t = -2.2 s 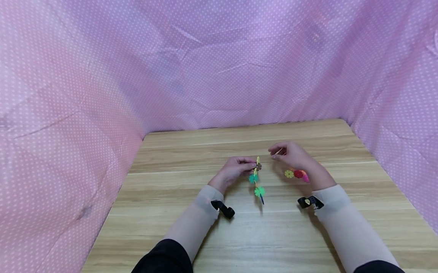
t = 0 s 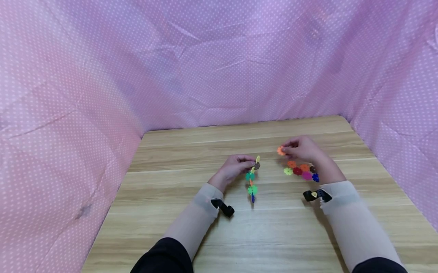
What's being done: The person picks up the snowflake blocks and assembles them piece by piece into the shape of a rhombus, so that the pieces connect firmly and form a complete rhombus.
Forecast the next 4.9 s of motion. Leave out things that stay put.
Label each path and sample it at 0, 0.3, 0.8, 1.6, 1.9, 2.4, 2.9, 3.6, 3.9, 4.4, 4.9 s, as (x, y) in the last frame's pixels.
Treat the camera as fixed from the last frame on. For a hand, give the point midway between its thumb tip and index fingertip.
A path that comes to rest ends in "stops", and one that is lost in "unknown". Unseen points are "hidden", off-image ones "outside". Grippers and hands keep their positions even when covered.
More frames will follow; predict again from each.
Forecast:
chain of interlocked snowflake blocks: (250, 177) (251, 178) (250, 180) (248, 179) (248, 179) (252, 179) (257, 183) (257, 188) (259, 185) (265, 181) (268, 177)
orange snowflake block: (281, 151) (270, 154) (266, 159) (265, 162) (265, 162) (265, 159) (263, 159) (259, 163) (255, 161) (253, 159) (252, 158)
right hand: (282, 150) (271, 153) (266, 157) (265, 160) (264, 160) (265, 157) (264, 157) (263, 159) (276, 153) (293, 154) (291, 164)

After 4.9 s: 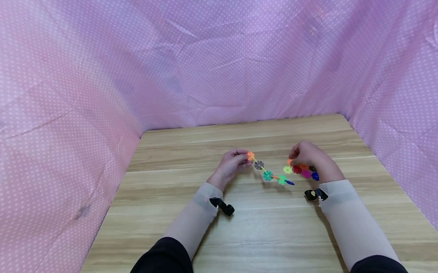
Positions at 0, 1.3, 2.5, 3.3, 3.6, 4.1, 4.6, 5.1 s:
orange snowflake block: (290, 162) (267, 153) (256, 155) stops
yellow snowflake block: (287, 169) (287, 169) hidden (287, 169) (286, 169) (279, 162) (267, 154) (263, 156)
right hand: (290, 163) (269, 155) (256, 158) (282, 164) (287, 170) (281, 162) (270, 156) (266, 157)

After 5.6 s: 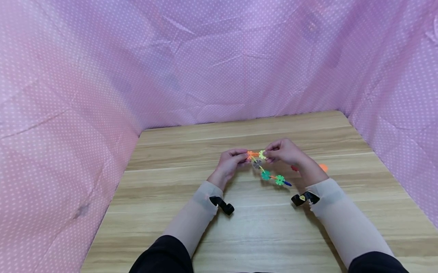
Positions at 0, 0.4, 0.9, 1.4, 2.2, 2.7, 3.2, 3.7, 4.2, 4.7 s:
red snowflake block: (294, 168) (294, 168) (294, 168) (294, 168) (293, 164) (294, 158) (278, 151) (268, 149) (264, 150) (263, 149)
right hand: (264, 155) (263, 156) (262, 154) (275, 149) (292, 163) (293, 160) (281, 152) (270, 151) (265, 152) (263, 152)

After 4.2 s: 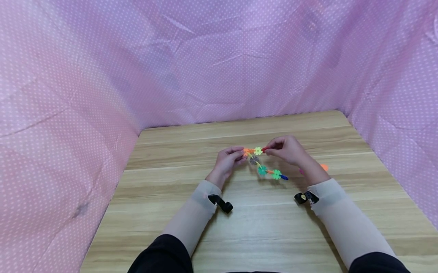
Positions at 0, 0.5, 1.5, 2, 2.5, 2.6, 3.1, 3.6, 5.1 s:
orange snowflake block: hidden hidden (303, 162) (299, 155) (299, 155) (300, 156) (300, 156) (288, 149) (269, 148)
pink snowflake block: (301, 171) (301, 171) (301, 171) (302, 164) (298, 163) stops
right hand: (266, 152) (264, 152) (304, 165) (299, 158) (300, 156) (302, 157) (300, 157) (290, 149) (271, 148)

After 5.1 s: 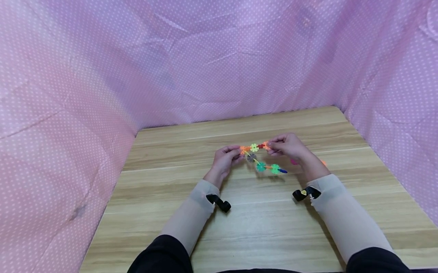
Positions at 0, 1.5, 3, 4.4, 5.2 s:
chain of interlocked snowflake blocks: (261, 166) (261, 177) (259, 175) stops
orange snowflake block: (243, 150) (238, 177) stops
orange snowflake block: (248, 149) (242, 172) stops
yellow snowflake block: (254, 147) (246, 167) stops
red snowflake block: (260, 146) (251, 161) stops
orange snowflake block: (266, 146) (254, 156) stops
pink snowflake block: (294, 161) (294, 161) (283, 150) (258, 149) (257, 151)
left hand: (240, 149) (250, 155) stops
right hand: (268, 145) (273, 151) (284, 150) (260, 151) (256, 153)

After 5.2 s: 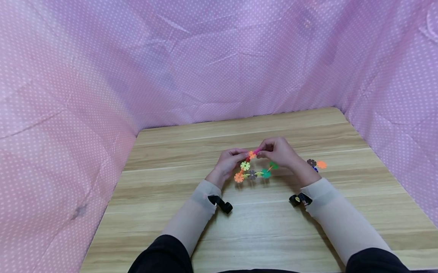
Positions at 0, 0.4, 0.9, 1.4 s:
right hand: (257, 153) (263, 153) (297, 147) (305, 154)

